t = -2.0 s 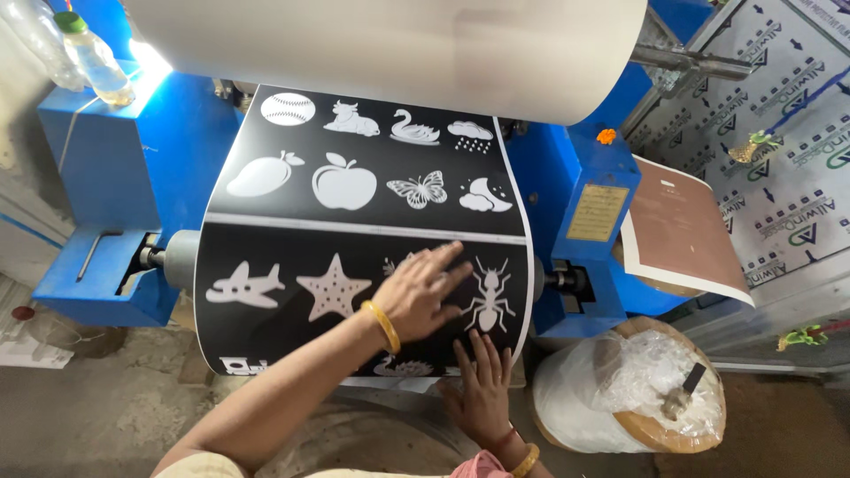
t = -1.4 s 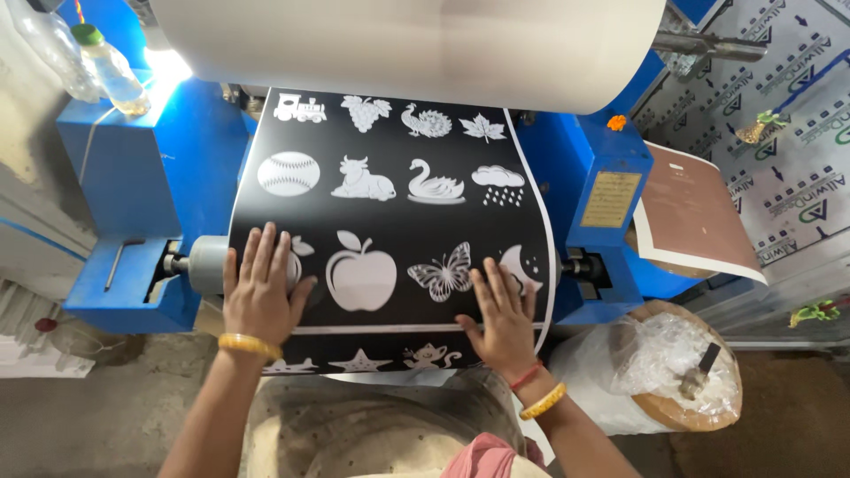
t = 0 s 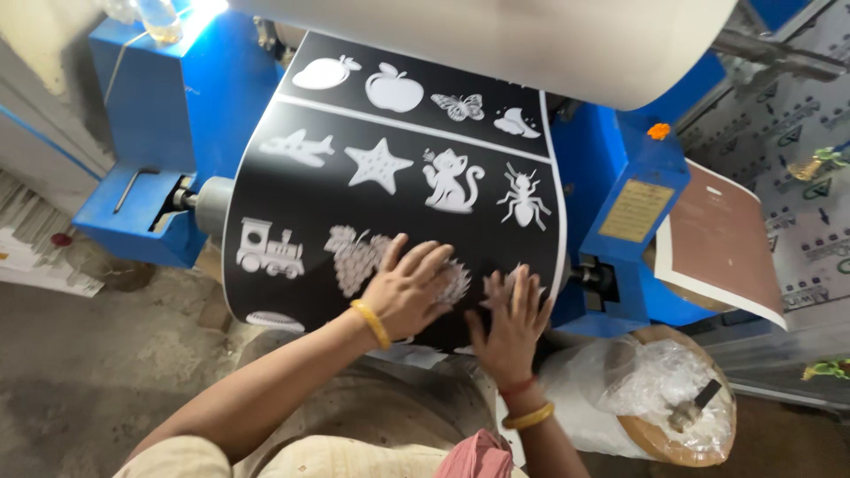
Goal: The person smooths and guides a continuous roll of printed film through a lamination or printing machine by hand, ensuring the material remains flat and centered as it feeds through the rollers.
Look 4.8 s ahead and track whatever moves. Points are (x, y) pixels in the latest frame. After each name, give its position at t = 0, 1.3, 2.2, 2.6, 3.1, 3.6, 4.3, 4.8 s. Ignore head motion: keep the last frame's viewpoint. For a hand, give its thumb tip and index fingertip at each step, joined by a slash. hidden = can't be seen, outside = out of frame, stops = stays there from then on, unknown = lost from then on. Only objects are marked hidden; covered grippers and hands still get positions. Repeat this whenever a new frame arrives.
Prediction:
left hand: (444, 307)/(451, 269) (286, 320)/(263, 279) (427, 309)/(434, 266) (445, 247)/(447, 199) (292, 237)/(256, 186) (275, 318)/(252, 284) (349, 306)/(344, 269) (452, 274)/(460, 232)
right hand: (468, 313)/(497, 274) (367, 211)/(394, 162) (515, 286)/(535, 254) (497, 337)/(521, 305) (472, 272)/(503, 233) (350, 239)/(364, 185) (515, 263)/(546, 234) (480, 340)/(506, 308)

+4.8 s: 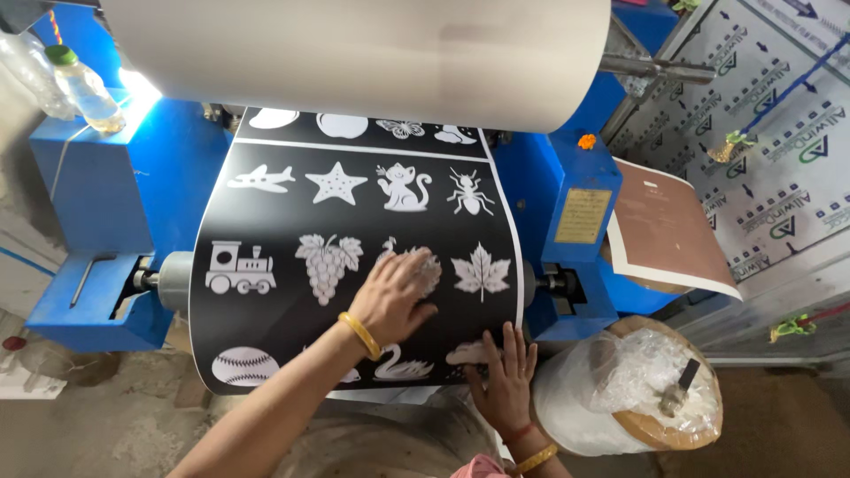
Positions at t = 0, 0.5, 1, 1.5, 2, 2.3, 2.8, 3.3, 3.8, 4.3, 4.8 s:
black printed film with white pictures: (359, 252) (366, 245) (374, 236) (365, 248) (364, 241) (366, 225) (363, 245) (363, 240) (368, 248) stops
left hand: (430, 306)/(432, 264) (280, 288)/(255, 244) (253, 375)/(234, 337) (261, 393)/(252, 353) (347, 362)/(349, 323) (436, 348)/(451, 308) (319, 270)/(301, 228) (281, 391)/(271, 355) (287, 395)/(279, 360) (375, 346)/(379, 311) (406, 291)/(408, 250)
right hand: (469, 368)/(489, 332) (475, 327)/(498, 291) (352, 339)/(345, 295) (400, 261)/(411, 222) (466, 305)/(487, 269) (456, 349)/(476, 310) (452, 356)/(471, 315) (344, 356)/(337, 312) (399, 226)/(420, 203) (431, 317)/(450, 280) (424, 393)/(429, 356)

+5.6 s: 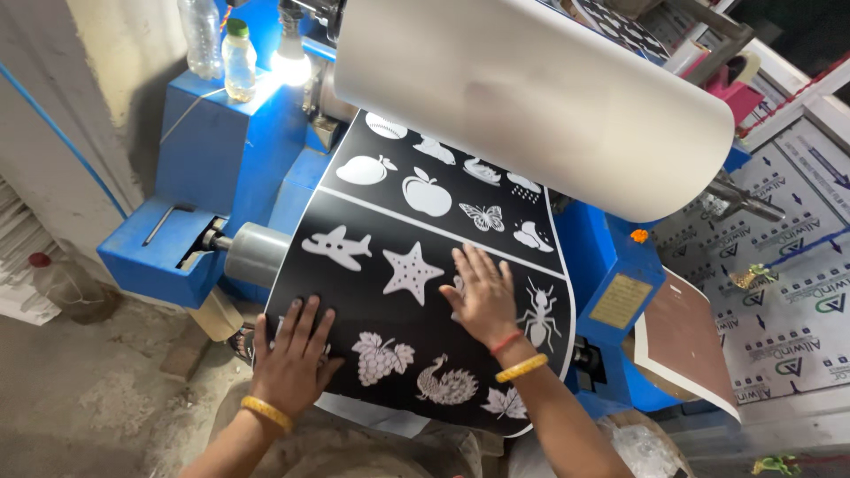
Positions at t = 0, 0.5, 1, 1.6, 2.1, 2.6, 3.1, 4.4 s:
black printed film with white pictures: (425, 279) (424, 264) (425, 268) (422, 263) (428, 269) (427, 268) (427, 273) (436, 266)
left hand: (339, 359)/(328, 310) (317, 392)/(308, 351) (381, 368)/(385, 328) (440, 303)/(445, 262) (333, 247)/(321, 209) (297, 349)/(280, 308) (295, 377)/(284, 347) (352, 280)/(328, 228)
right hand: (438, 290)/(453, 250) (441, 260)/(452, 227) (503, 317)/(523, 288) (471, 413)/(499, 377) (464, 423)/(489, 384) (395, 384)/(400, 340) (478, 300)/(494, 268) (504, 393)/(534, 364)

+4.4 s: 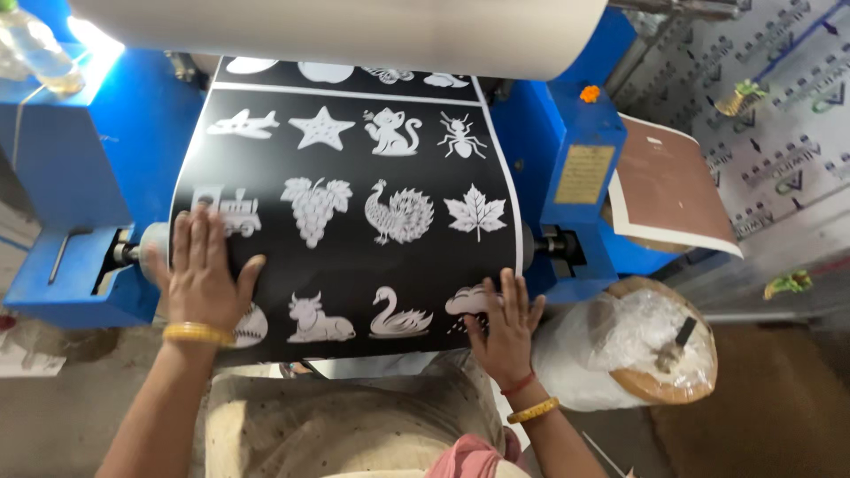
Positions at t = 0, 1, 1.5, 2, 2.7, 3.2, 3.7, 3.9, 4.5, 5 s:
black printed film with white pictures: (348, 212) (345, 217) (340, 221) (334, 221) (342, 213) (341, 216) (336, 214) (346, 215) (343, 212) (327, 211)
left hand: (260, 259)/(212, 214) (249, 380)/(223, 347) (381, 309)/(379, 266) (327, 219)/(306, 173) (277, 336)/(258, 297) (435, 282)/(434, 229) (310, 177)/(291, 146) (243, 187)/(209, 159) (218, 351)/(157, 326) (91, 346)/(183, 290)
right hand: (467, 315)/(487, 277) (491, 225)/(525, 201) (489, 304)/(490, 291) (491, 258)/(508, 229) (497, 188)/(497, 177) (477, 274)/(510, 235) (466, 290)/(482, 252) (474, 243)/(494, 206) (260, 265)/(252, 200) (556, 181)/(482, 153)

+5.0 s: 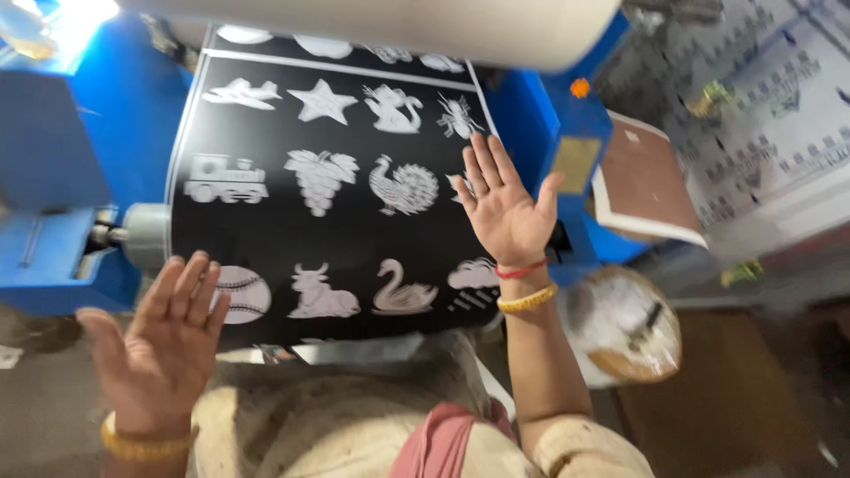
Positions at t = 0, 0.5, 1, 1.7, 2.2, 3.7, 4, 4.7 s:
black printed film with white pictures: (339, 193) (332, 189) (320, 188) (362, 215) (345, 214) (340, 213) (348, 210) (348, 214)
left hand: (94, 320)/(185, 268) (426, 291)/(421, 228) (279, 154)/(241, 117) (224, 336)/(167, 294) (209, 344)/(157, 303) (210, 254)/(173, 212) (219, 302)/(174, 257) (442, 282)/(431, 216)
right hand: (562, 174)/(491, 143) (613, 224)/(539, 171) (619, 241)/(539, 194) (244, 271)/(228, 206) (405, 141)/(427, 117) (328, 255)/(343, 193) (277, 216)/(294, 151) (499, 218)/(528, 189)

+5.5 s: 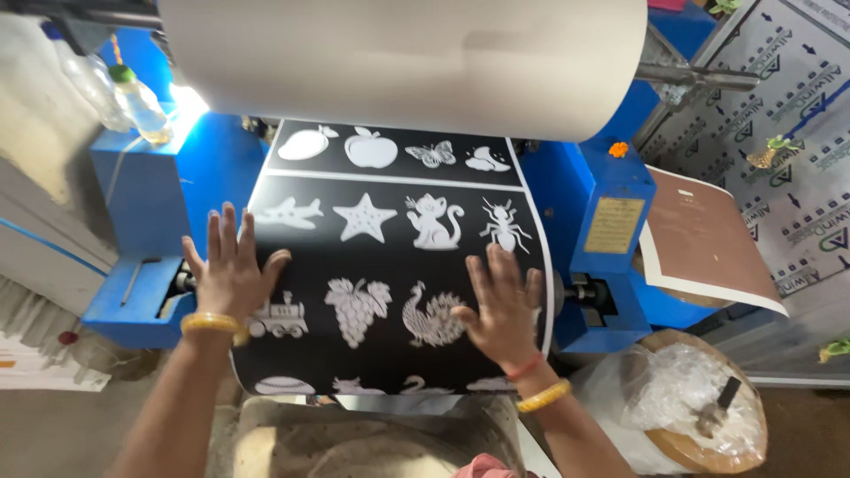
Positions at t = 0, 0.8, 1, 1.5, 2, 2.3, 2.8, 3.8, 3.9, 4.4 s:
left hand: (288, 255)/(246, 213) (304, 334)/(264, 284) (367, 314)/(338, 258) (497, 299)/(489, 243) (295, 237)/(258, 203) (279, 308)/(228, 267) (264, 346)/(221, 308) (488, 277)/(473, 227) (444, 244)/(423, 202) (290, 253)/(248, 211)
right hand: (453, 312)/(470, 259) (456, 223)/(473, 192) (505, 234)/(526, 203) (534, 314)/(564, 280) (503, 349)/(534, 304) (362, 355)/(362, 295) (348, 243)/(360, 196) (538, 331)/(573, 303) (530, 334)/(564, 303) (448, 298)/(470, 250)

